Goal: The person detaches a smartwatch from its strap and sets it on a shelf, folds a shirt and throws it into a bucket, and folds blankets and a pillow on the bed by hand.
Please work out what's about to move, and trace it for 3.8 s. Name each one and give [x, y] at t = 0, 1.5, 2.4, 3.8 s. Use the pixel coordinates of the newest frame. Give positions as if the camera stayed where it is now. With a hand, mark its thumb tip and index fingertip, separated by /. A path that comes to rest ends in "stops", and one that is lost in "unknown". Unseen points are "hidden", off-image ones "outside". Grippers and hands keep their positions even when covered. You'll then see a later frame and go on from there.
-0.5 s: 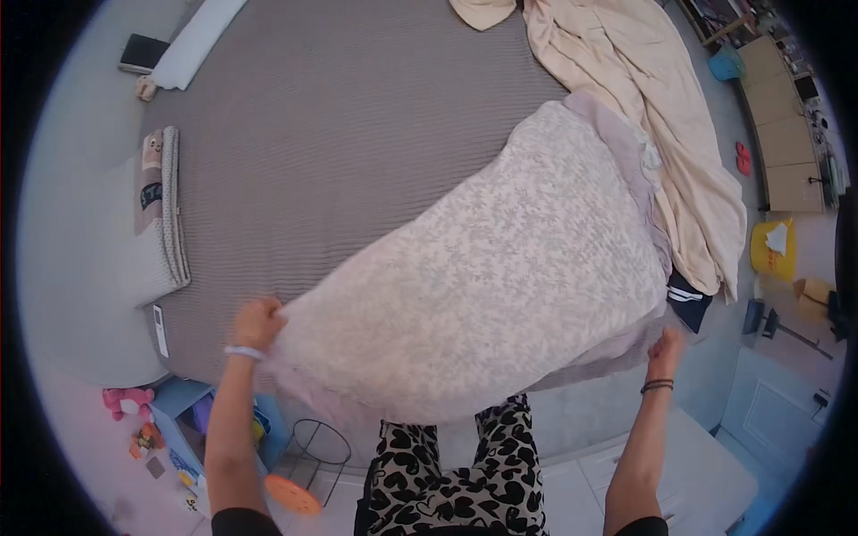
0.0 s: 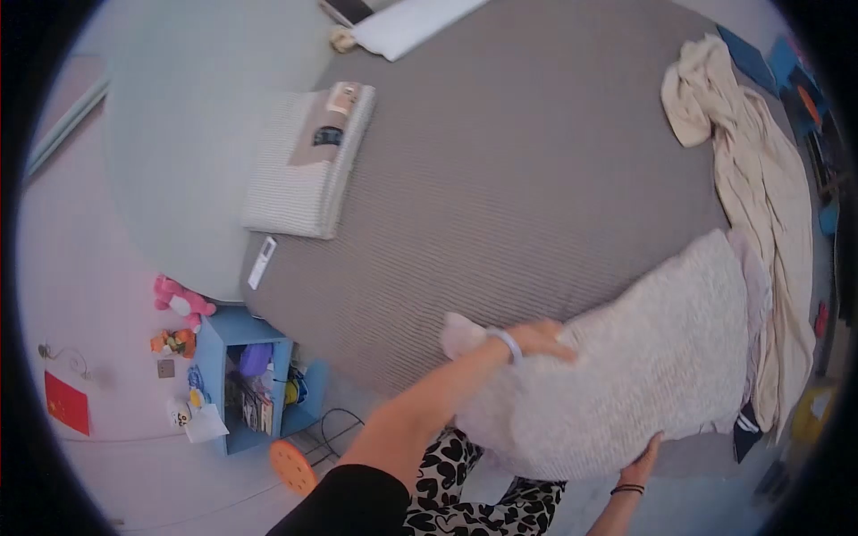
floral pillow with pink ruffles: [623, 364] [293, 164] [302, 159] [302, 159]
left hand: [569, 359]/[559, 336] [221, 215]/[213, 202] [301, 288]/[304, 278] [633, 489]/[632, 476]
right hand: [661, 436]/[647, 423] [268, 228]/[289, 230] [380, 415]/[385, 415] outside

